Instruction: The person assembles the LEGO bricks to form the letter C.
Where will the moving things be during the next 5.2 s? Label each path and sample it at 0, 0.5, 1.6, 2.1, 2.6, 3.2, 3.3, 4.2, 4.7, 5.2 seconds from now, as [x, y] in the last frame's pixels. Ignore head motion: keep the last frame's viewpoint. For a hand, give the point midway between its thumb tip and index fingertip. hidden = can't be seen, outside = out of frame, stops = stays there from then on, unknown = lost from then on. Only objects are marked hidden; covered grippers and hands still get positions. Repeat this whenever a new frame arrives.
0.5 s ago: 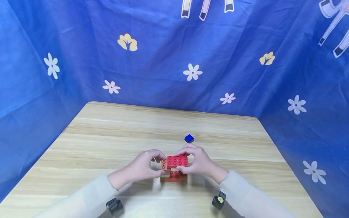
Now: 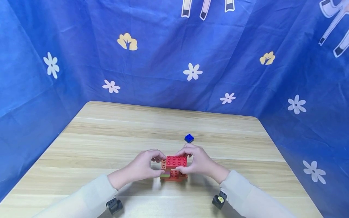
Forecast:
small blue LEGO brick: [189, 138] [189, 138] [189, 138] [189, 138] [189, 138] [189, 138] [189, 138] [189, 140] [193, 148] [190, 161]
left hand: [155, 167] [155, 168] [162, 165] stops
right hand: [166, 164] [167, 164] [168, 165] [168, 165] [175, 161] [184, 145] [184, 143] [181, 140] [184, 148] [179, 163]

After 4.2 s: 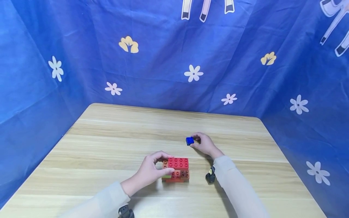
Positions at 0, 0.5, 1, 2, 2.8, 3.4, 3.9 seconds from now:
small blue LEGO brick: [190, 141] [193, 148] [190, 162] [191, 166] stops
right hand: [182, 141] [186, 149] [180, 163] [180, 168] stops

